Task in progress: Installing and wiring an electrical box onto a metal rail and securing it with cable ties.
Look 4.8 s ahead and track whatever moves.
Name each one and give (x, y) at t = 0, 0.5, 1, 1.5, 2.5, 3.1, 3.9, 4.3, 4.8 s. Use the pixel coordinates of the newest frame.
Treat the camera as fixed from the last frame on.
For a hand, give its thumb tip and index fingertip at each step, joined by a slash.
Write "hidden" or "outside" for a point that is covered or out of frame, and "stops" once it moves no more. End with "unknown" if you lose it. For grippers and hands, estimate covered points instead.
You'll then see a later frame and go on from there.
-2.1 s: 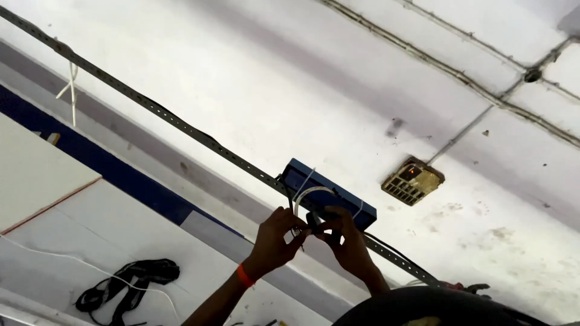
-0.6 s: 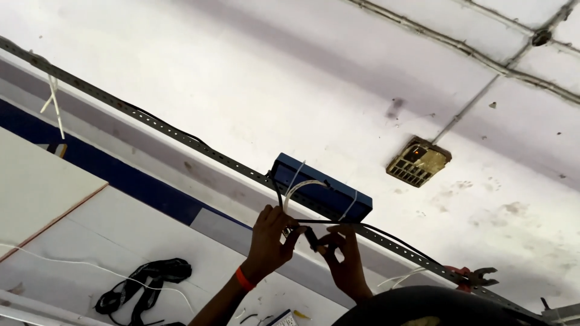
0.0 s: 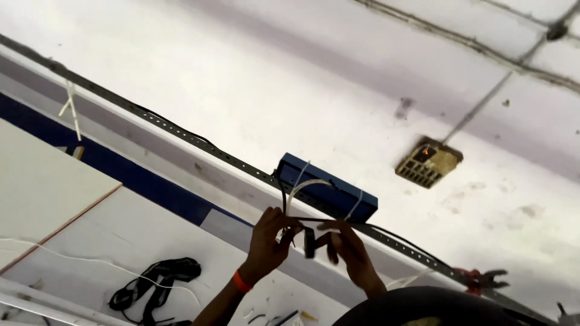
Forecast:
roll of black electrical tape: (309, 243) (307, 206) (306, 191) (300, 194) (298, 212) (302, 193) (304, 182) (301, 179) (292, 181)
bundle of spliced black and white wires: (288, 223) (291, 220) (297, 213) (293, 212) (291, 197) (304, 198) (306, 192) (300, 200) (291, 204)
left hand: (295, 228)/(296, 226) (291, 222)/(287, 211) (298, 208)/(292, 202) (293, 197)/(286, 191) (292, 190)/(288, 189) (305, 178)/(302, 174) (309, 181)/(307, 181) (309, 166)/(308, 169) (289, 206)/(284, 202)
right hand: (336, 237)/(322, 228) (311, 220)/(314, 198) (305, 208)/(305, 197) (300, 208)/(301, 199) (299, 232)/(295, 222) (312, 197)/(311, 191) (290, 185)/(297, 172) (302, 180)/(294, 181) (296, 180)/(292, 187)

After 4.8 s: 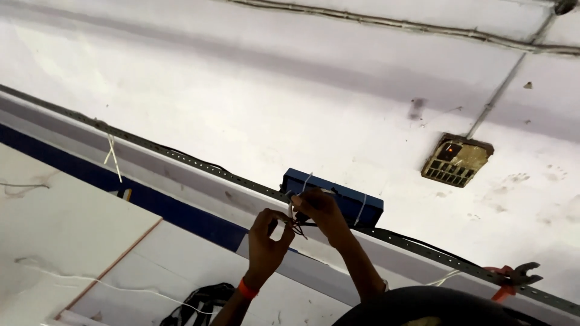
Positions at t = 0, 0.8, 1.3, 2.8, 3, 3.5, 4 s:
roll of black electrical tape: (294, 200) (291, 211) (294, 241) (268, 231) (271, 231) (284, 218) (305, 241)
bundle of spliced black and white wires: (295, 223) (293, 227) (288, 228) (289, 236) (290, 240) (290, 237) (293, 233)
left hand: (290, 225)/(285, 221) (292, 217)/(288, 207) (283, 219)/(281, 218) (272, 238)/(280, 230) (271, 238)/(279, 229) (287, 238)/(286, 223) (293, 232)/(291, 230)
right hand: (296, 199)/(295, 206) (299, 226)/(297, 214) (297, 259)/(295, 251) (290, 240)/(278, 220) (290, 237)/(276, 223) (298, 230)/(293, 220) (302, 256)/(309, 251)

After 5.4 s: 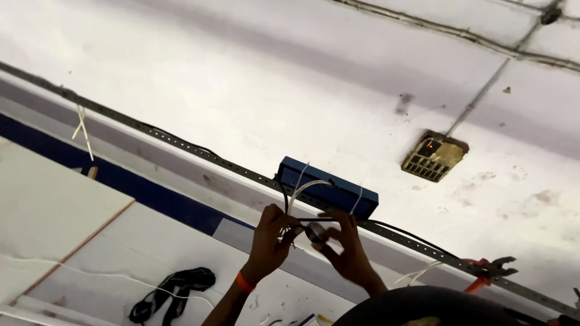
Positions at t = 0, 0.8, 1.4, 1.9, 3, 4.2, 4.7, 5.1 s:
roll of black electrical tape: (314, 233) (302, 216) (309, 225) (306, 229) hidden (301, 273) (301, 275) (305, 225)
left hand: (300, 227)/(296, 224) (298, 229)/(301, 221) (299, 230)/(298, 219) (289, 222)/(291, 218) (285, 216)/(286, 214) (289, 266)/(289, 264) (284, 268)/(274, 240) (287, 235)/(284, 227)
right hand: (312, 246)/(319, 239) (309, 235)/(303, 213) (322, 234)/(317, 226) (303, 245)/(302, 238) (299, 278)/(291, 258) (301, 289)/(300, 276) (310, 289)/(310, 282) (307, 233)/(309, 228)

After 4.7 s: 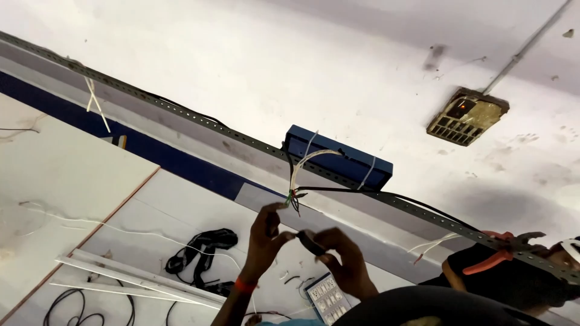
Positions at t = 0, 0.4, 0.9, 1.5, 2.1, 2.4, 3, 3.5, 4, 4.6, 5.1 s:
roll of black electrical tape: (311, 243) (317, 194) (317, 202) (309, 172) (335, 184) (325, 182) (320, 199) (311, 182) (328, 205) (312, 188) (327, 201)
bundle of spliced black and white wires: (294, 196) (298, 198) (297, 193) (302, 195) (305, 193) (304, 196) (304, 196) (303, 200) (302, 197) (307, 205) (301, 203)
left hand: (294, 235)/(284, 207) (298, 203)/(296, 194) (294, 193)/(299, 188) (300, 195)/(302, 188) (311, 196)/(314, 191) (310, 196)/(305, 195) (309, 195)/(305, 194) (307, 199)/(303, 199) (310, 199)/(312, 196) (313, 203)/(310, 202) (315, 203)/(307, 206)
right hand: (319, 256)/(319, 250) (319, 202)/(321, 197) (317, 209)/(323, 207) (304, 189)/(308, 181) (325, 188)/(326, 183) (329, 192)/(327, 188) (333, 202)/(328, 189) (322, 201)/(313, 172) (333, 203)/(334, 183) (321, 206)/(320, 159) (335, 204)/(331, 178)

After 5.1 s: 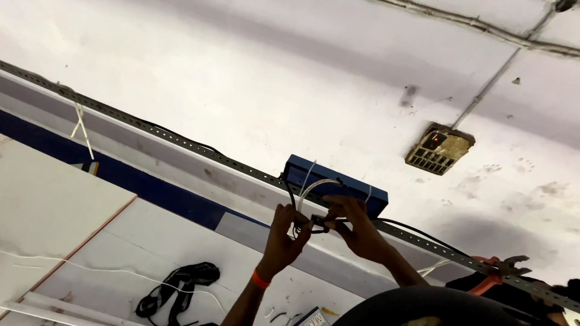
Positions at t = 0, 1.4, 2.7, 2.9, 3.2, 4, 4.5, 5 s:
roll of black electrical tape: (322, 221) (324, 222) (299, 205) (299, 206) (298, 203) (300, 218) (277, 224) (289, 202)
bundle of spliced black and white wires: (298, 224) (292, 221) (294, 221) (296, 220) (294, 215) (291, 212) (294, 217) (291, 213)
left hand: (311, 223)/(303, 227) (306, 218)/(302, 219) (292, 216)/(286, 209) (291, 212)/(284, 208) (286, 208)/(282, 205) (284, 208)/(280, 212) (283, 215)/(285, 216) (288, 217)/(285, 209)
right hand: (329, 224)/(325, 199) (333, 233)/(334, 209) (304, 219)/(301, 204) (304, 218)/(301, 204) (301, 216)/(302, 211) (301, 231)/(294, 223) (285, 234)/(291, 218) (283, 217)/(294, 204)

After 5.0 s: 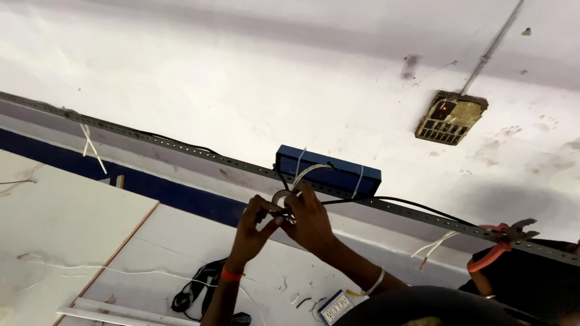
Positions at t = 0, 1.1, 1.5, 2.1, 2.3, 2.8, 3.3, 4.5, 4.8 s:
roll of black electrical tape: (284, 202) (292, 199) (290, 199) (287, 199) (282, 199) (296, 227) hidden (297, 216) (315, 211)
bundle of spliced black and white wires: (285, 214) (285, 207) (286, 209) (286, 214) (287, 215) (293, 212) (286, 205) (293, 205) (292, 210)
left hand: (283, 218)/(279, 211) (275, 199)/(270, 205) (280, 202)/(274, 207) (275, 203)/(270, 209) (285, 210)/(277, 201) (284, 210)/(285, 214) (274, 187)/(277, 200) (306, 217)/(302, 210) (290, 216)/(288, 215)
right hand: (279, 218)/(288, 204) (287, 213)/(294, 197) (280, 237)/(280, 227) (291, 215)/(292, 204) (287, 212)/(291, 198) (288, 241)/(294, 206) (291, 270)/(292, 247) (295, 227)/(296, 220) (313, 221)/(315, 217)

